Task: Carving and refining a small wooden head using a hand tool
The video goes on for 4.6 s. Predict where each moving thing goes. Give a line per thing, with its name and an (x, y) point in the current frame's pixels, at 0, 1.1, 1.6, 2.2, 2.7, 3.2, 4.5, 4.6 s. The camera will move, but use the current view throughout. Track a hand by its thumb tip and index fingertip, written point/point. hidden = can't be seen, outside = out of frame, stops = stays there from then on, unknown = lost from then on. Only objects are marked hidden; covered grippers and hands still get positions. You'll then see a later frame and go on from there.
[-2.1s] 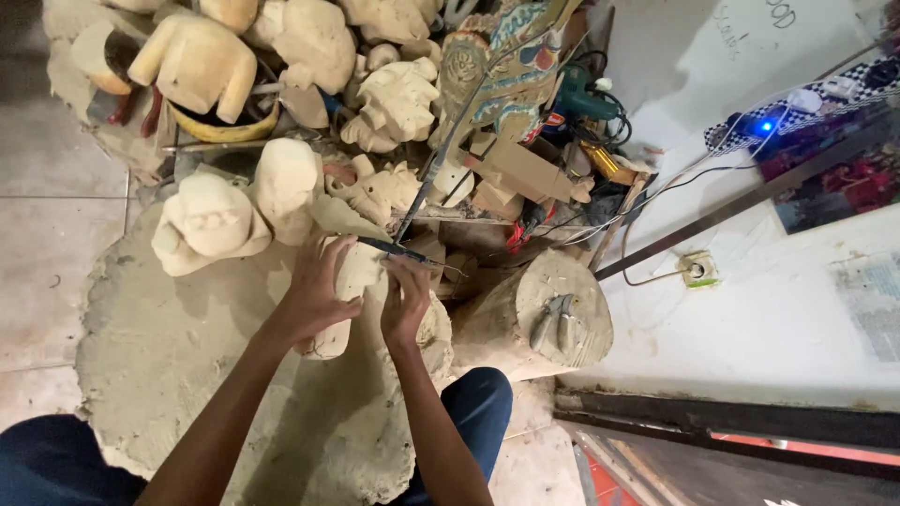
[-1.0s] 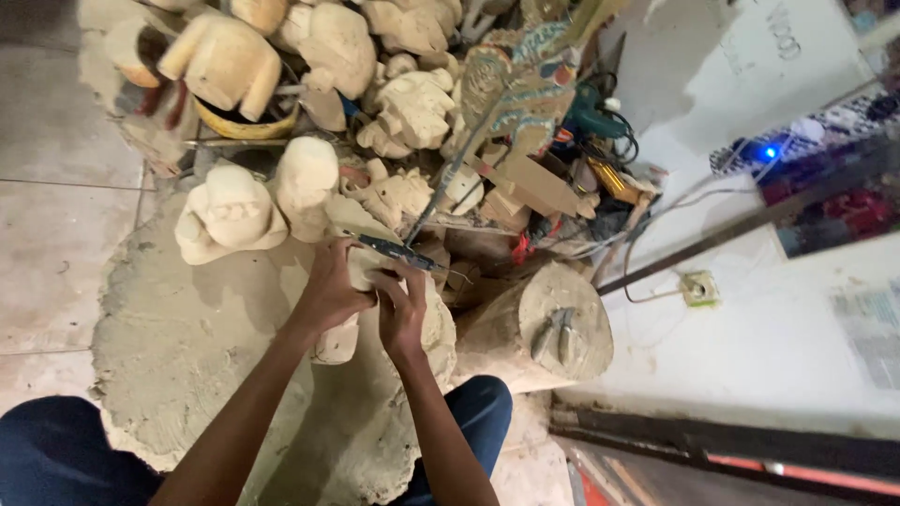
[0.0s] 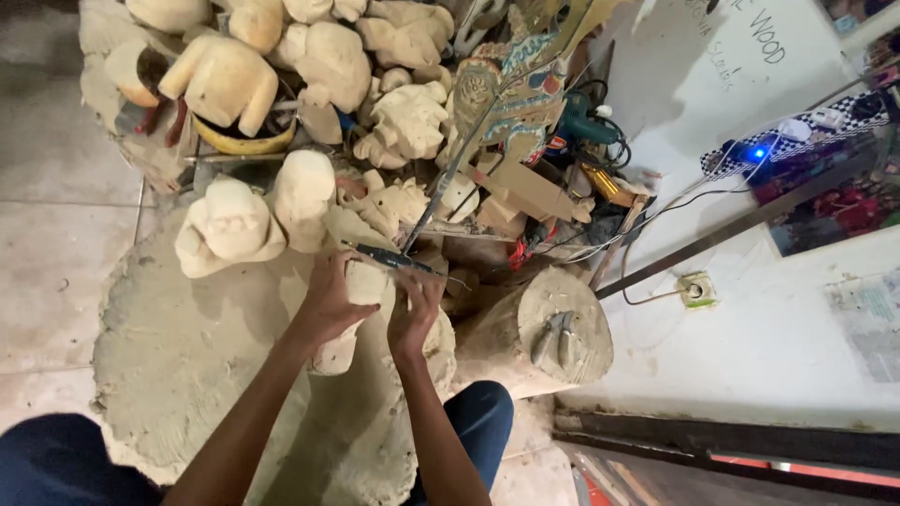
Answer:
small folded piece of sandpaper: (399, 275) (378, 284) (390, 278) (389, 283) (393, 277) (388, 282) (380, 292) (386, 290)
right hand: (397, 275)/(396, 278) (384, 282)/(376, 283) (391, 279)/(387, 278) (389, 286)/(381, 289) (397, 276)/(391, 273) (390, 284)/(384, 283) (385, 297)/(376, 292) (393, 293)/(386, 291)

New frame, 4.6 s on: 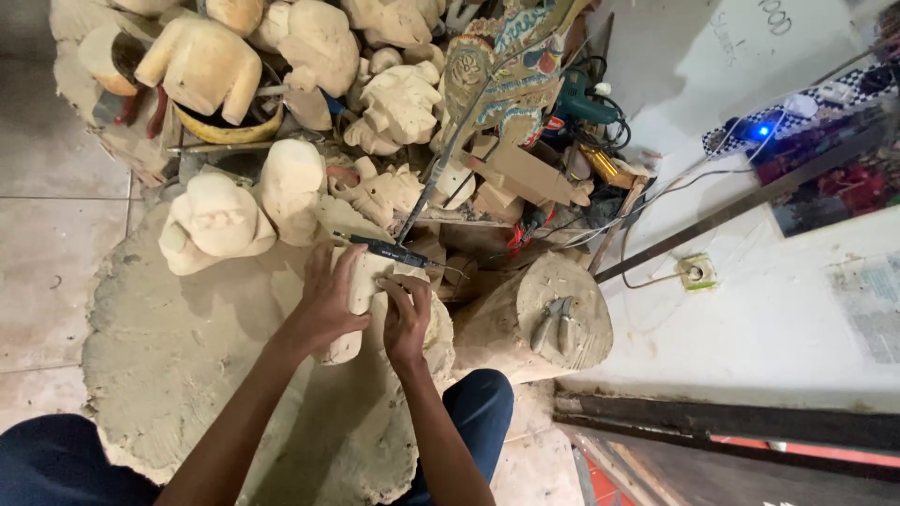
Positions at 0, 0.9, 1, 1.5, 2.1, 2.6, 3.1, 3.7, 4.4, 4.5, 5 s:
small folded piece of sandpaper: (381, 281) (400, 283) (388, 289) (370, 291) (388, 283) (377, 290) (383, 289) (384, 285) (397, 271) (382, 278) (388, 273)
right hand: (389, 284)/(381, 282) (395, 286)/(391, 288) (388, 293)/(384, 293) (373, 293)/(365, 289) (387, 288)/(381, 288) (376, 296)/(373, 295) (383, 292)/(374, 295) (381, 286)/(370, 287) (397, 269)/(387, 272) (382, 276)/(372, 281) (388, 275)/(381, 274)

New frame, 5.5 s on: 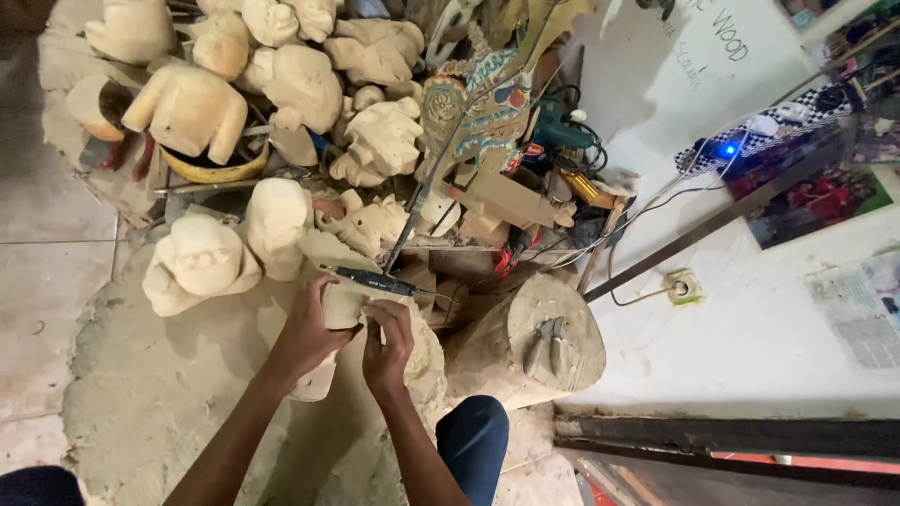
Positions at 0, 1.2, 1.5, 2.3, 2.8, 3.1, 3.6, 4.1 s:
small pale wooden carving: (329, 337) (331, 335) (331, 334) (329, 337) (340, 336) (344, 334) stops
small folded piece of sandpaper: (367, 309) (373, 303) (364, 314) (384, 310) (378, 307) (382, 312) stops
left hand: (361, 329)/(339, 281) (363, 332)/(337, 279) (360, 330)/(337, 278) (350, 348)/(319, 284) (356, 344)/(344, 276) (358, 343)/(352, 278) (361, 347)/(353, 279) (365, 345)/(359, 278)

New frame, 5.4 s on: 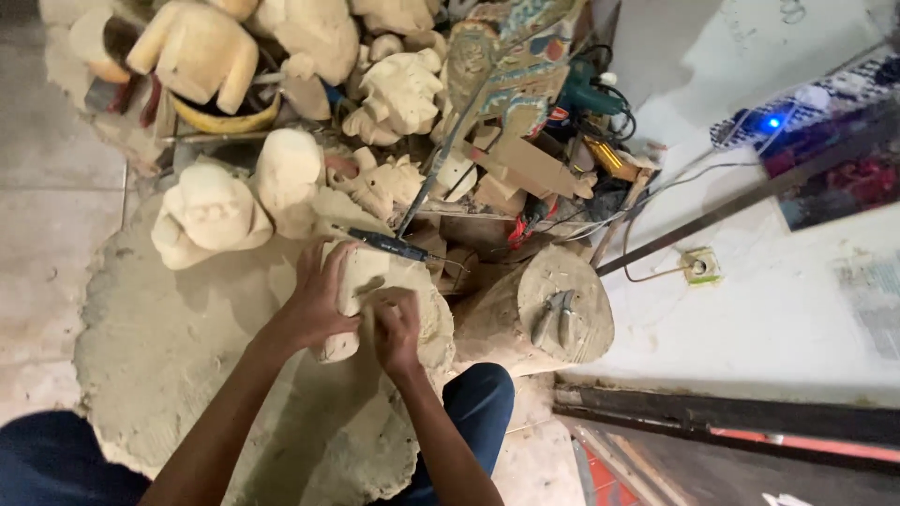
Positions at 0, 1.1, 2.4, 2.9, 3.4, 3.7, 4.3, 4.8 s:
small folded piece of sandpaper: (371, 299) (370, 297) (399, 290) (381, 279) (385, 273) (372, 274) (394, 281) (364, 289)
left hand: (365, 318)/(359, 242) (360, 325)/(353, 242) (361, 314)/(349, 229) (364, 321)/(362, 233) (365, 318)/(359, 234) (366, 314)/(362, 229) (356, 318)/(374, 240) (363, 342)/(340, 250)
right hand: (364, 304)/(368, 309) (370, 297)/(370, 295) (401, 295)/(396, 292) (378, 279)/(376, 276) (377, 272)/(375, 275) (373, 275)/(366, 277) (395, 285)/(392, 283) (367, 296)/(363, 288)

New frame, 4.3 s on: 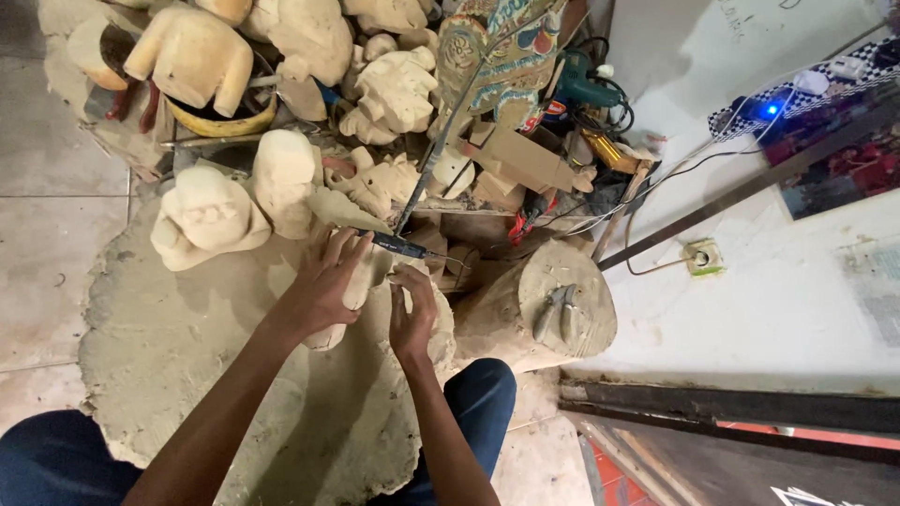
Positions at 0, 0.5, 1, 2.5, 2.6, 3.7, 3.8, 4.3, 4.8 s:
small pale wooden carving: (347, 288) (346, 282) (346, 282) (338, 274) (343, 276) (341, 289) (343, 286) (341, 288) (362, 273)
small folded piece of sandpaper: (392, 277) (363, 285) (370, 291) (404, 273) (403, 272) (363, 281) (350, 289) (352, 298) (378, 268)
left hand: (356, 314)/(372, 237) (363, 338)/(339, 247) (362, 338)/(337, 246) (342, 302)/(297, 223) (351, 316)/(345, 230) (358, 323)/(317, 263) (352, 325)/(315, 261) (343, 334)/(320, 257) (352, 319)/(345, 254)
right hand: (394, 281)/(390, 279) (366, 293)/(361, 285) (361, 303)/(361, 294) (407, 275)/(405, 269) (405, 274)/(402, 268) (362, 283)/(360, 279) (349, 291)/(345, 289) (355, 306)/(349, 300) (384, 275)/(378, 263)

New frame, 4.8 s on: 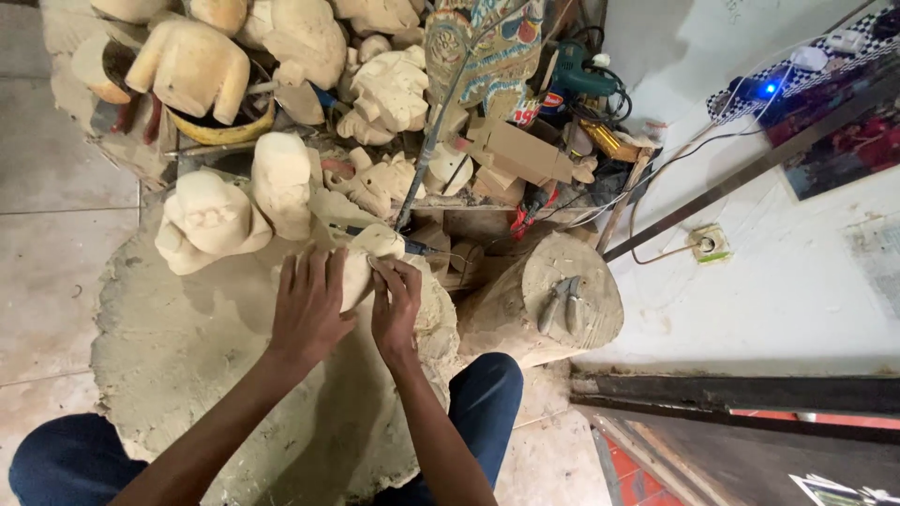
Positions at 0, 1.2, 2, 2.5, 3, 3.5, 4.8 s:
left hand: (351, 315)/(340, 251) (349, 310)/(346, 256) (341, 311)/(332, 249) (338, 314)/(331, 248) (343, 315)/(340, 253) (346, 306)/(344, 250) (373, 296)/(326, 250)
right hand: (379, 270)/(373, 258) (385, 272)/(383, 261) (367, 273)/(361, 271) (371, 275)/(364, 269) (375, 271)/(366, 265) (375, 275)/(366, 269) (382, 272)/(373, 271)

